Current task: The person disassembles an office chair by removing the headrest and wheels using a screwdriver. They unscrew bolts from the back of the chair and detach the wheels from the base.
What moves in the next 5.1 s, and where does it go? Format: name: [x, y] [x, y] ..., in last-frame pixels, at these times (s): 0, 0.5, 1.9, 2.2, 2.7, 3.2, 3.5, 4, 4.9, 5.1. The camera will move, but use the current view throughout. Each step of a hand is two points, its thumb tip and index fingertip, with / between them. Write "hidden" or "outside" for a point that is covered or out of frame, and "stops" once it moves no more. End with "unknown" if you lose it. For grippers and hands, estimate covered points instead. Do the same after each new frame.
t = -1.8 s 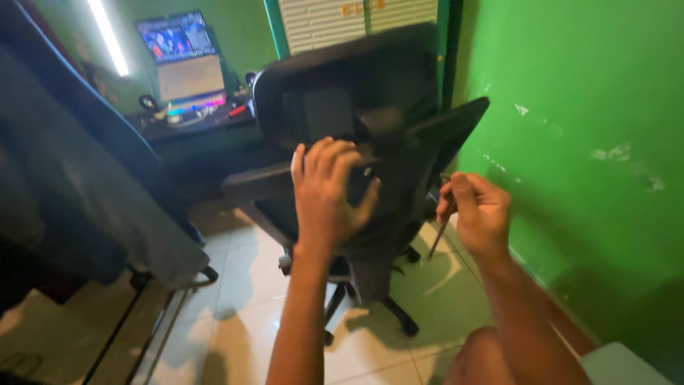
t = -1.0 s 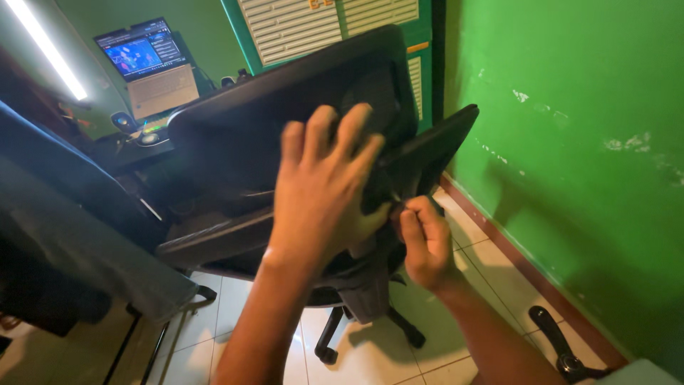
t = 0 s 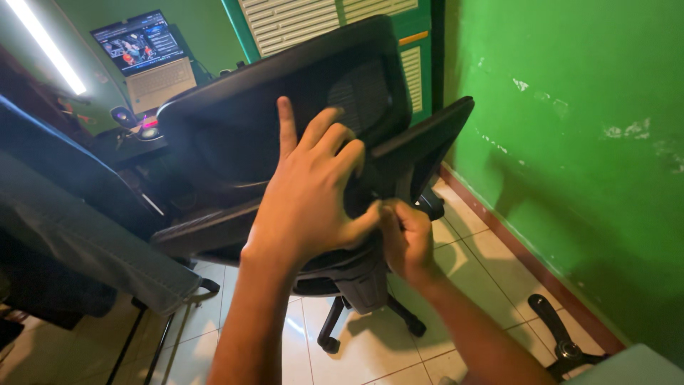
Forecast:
metal L-shaped hex key: [382, 205] [391, 216] [426, 206] [405, 213] [381, 218] [374, 208] [371, 203] [366, 206] [367, 220] [361, 224]
left hand: [378, 210]/[351, 174] [384, 217]/[350, 185] [405, 217]/[375, 194] [361, 212]/[344, 193] [372, 199]/[356, 184] [347, 212]/[351, 157] [368, 217]/[355, 146] [369, 213]/[293, 139] stops
right hand: [381, 206]/[374, 217] [393, 211]/[397, 234] [501, 188]/[472, 182] [474, 218]/[458, 208] [370, 221]/[376, 216] [376, 222]/[374, 214] [374, 219]/[371, 210] [369, 222]/[361, 212] [365, 229]/[353, 242] [365, 236]/[350, 246]

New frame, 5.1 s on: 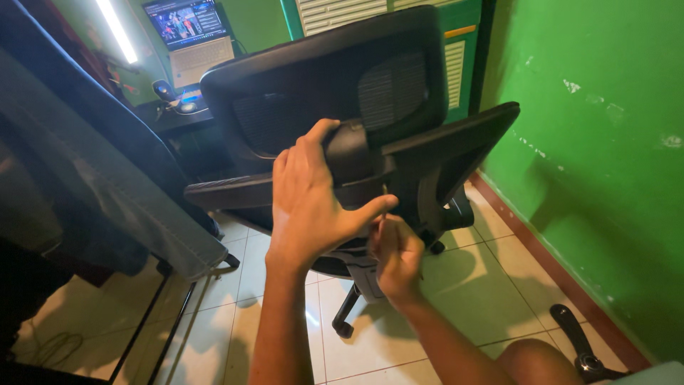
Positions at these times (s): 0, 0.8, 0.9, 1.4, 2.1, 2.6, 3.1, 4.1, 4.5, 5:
metal L-shaped hex key: [385, 213] [387, 193] [386, 192] [392, 203] [399, 217] [404, 220] [409, 216] [424, 187] [416, 173] hidden
left hand: [394, 200]/[329, 119] [394, 200]/[333, 122] [392, 200]/[332, 122] [395, 198]/[333, 126] [393, 206]/[325, 134] [389, 203]/[320, 130] [384, 204]/[318, 131] [390, 206]/[319, 133] [391, 202]/[321, 132] [367, 202]/[319, 149]
right hand: [387, 225]/[371, 234] [376, 231]/[358, 237] [376, 231]/[354, 249] [370, 219]/[353, 247] [408, 232]/[424, 254] [421, 230]/[438, 253] [439, 215]/[445, 246] [526, 146]/[500, 173] [500, 42]/[490, 95] [260, 83]/[294, 107]

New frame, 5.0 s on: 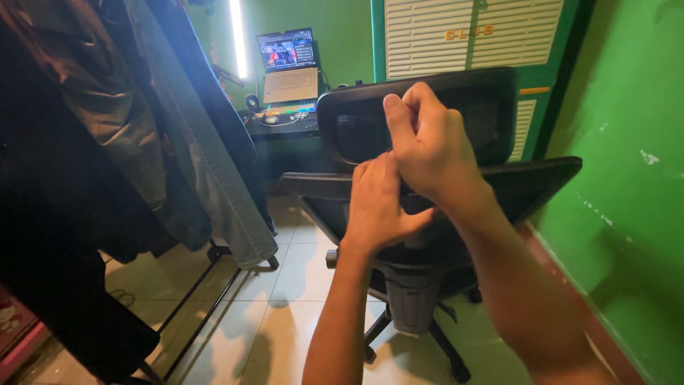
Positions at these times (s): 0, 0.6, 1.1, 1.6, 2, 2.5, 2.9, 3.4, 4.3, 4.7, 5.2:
metal L-shaped hex key: hidden hidden hidden hidden hidden hidden [455, 240] [487, 206] [442, 200] [438, 202] [434, 205]
left hand: [438, 208]/[409, 158] [304, 173]/[287, 136] [453, 212]/[444, 158] [494, 213]/[437, 166] [489, 177]/[447, 157] [487, 177]/[451, 161] [473, 179]/[436, 162] [433, 194]/[394, 149] [309, 178]/[310, 162] [464, 208]/[462, 139] [453, 206]/[440, 140]
right hand: [389, 100]/[404, 121] [326, 143]/[345, 154] [324, 236]/[326, 221] [356, 264]/[369, 260] [366, 286]/[367, 269] [386, 264]/[377, 255] [491, 254]/[482, 246] [572, 202]/[555, 195] [349, 201]/[354, 197] [381, 251]/[372, 231] [423, 259]/[422, 241]

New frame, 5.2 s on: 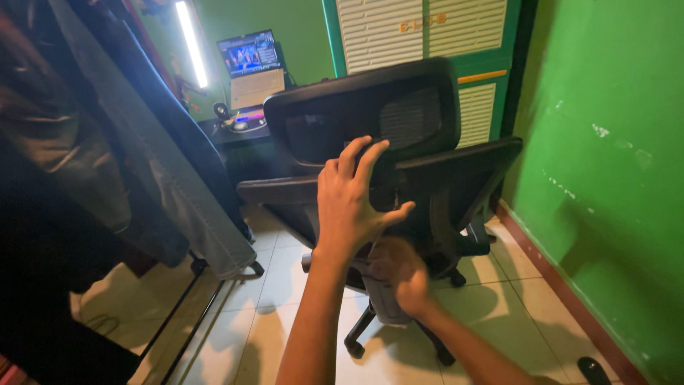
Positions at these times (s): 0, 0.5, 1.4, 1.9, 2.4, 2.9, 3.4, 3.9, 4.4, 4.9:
metal L-shaped hex key: [393, 205] [401, 236] [453, 174] [387, 174] [380, 145] [371, 148] [371, 164] [370, 177] [367, 183] [379, 217]
left hand: [406, 207]/[383, 143] [409, 209]/[371, 144] [402, 206]/[398, 199] [407, 214]/[397, 215] [398, 211]/[377, 161] [404, 200]/[378, 154] [391, 185]/[383, 151] [398, 193]/[386, 152] [397, 194]/[392, 150] [413, 201]/[385, 151]
right hand: [387, 261]/[386, 242] [417, 257]/[404, 258] [503, 145]/[489, 143] [384, 159]/[375, 162] [389, 180]/[387, 163] [387, 173]/[383, 160] [384, 178]/[383, 170] [380, 188]/[380, 179] [392, 199]/[389, 191] [408, 238]/[408, 231]

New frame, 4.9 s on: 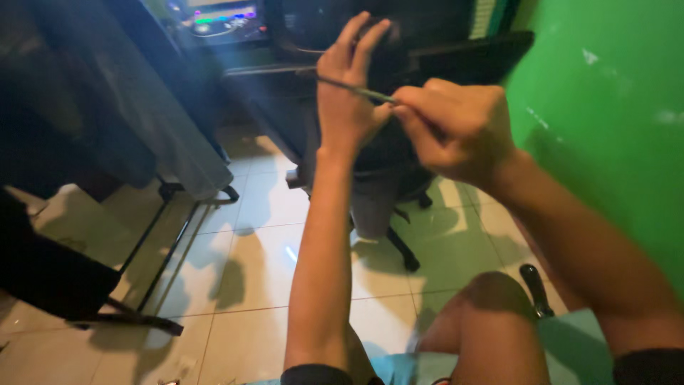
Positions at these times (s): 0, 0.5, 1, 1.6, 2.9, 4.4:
metal L-shaped hex key: [372, 94] [408, 133] [408, 145] [411, 128] stops
left hand: [403, 96]/[381, 29] [382, 108]/[392, 99] [395, 103]/[407, 114] [388, 95]/[407, 99] [390, 97]/[407, 99] [388, 103]/[409, 109]
right hand: [401, 118]/[401, 111] [420, 147]/[404, 155] [423, 165]/[402, 163] [411, 184]/[419, 162] [438, 150]/[419, 136] [420, 120]/[404, 123]

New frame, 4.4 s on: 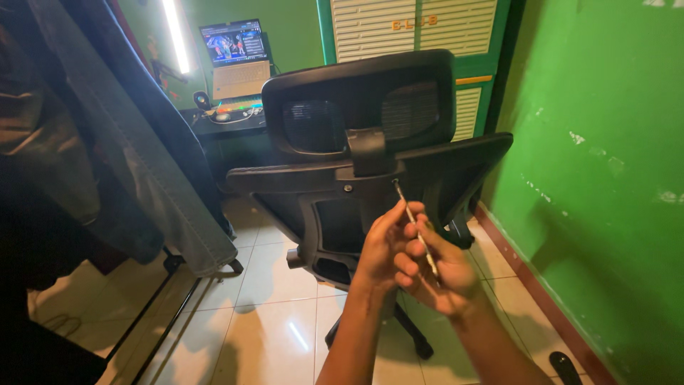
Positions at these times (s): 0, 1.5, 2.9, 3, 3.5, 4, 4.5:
metal L-shaped hex key: [418, 233] [421, 230] [416, 236] [419, 235] [421, 238] [381, 246] [375, 246]
left hand: [395, 204]/[416, 209] [397, 195]/[413, 197] [400, 196]/[418, 198] [401, 199]/[419, 200] [391, 194]/[415, 199] [358, 209]/[372, 208] [354, 203]/[369, 202]
right hand: [428, 223]/[413, 230] [429, 220]/[406, 226] [421, 223]/[410, 241] [426, 218]/[417, 244] [420, 224]/[427, 259] [379, 236]/[384, 272] [379, 229]/[364, 261]

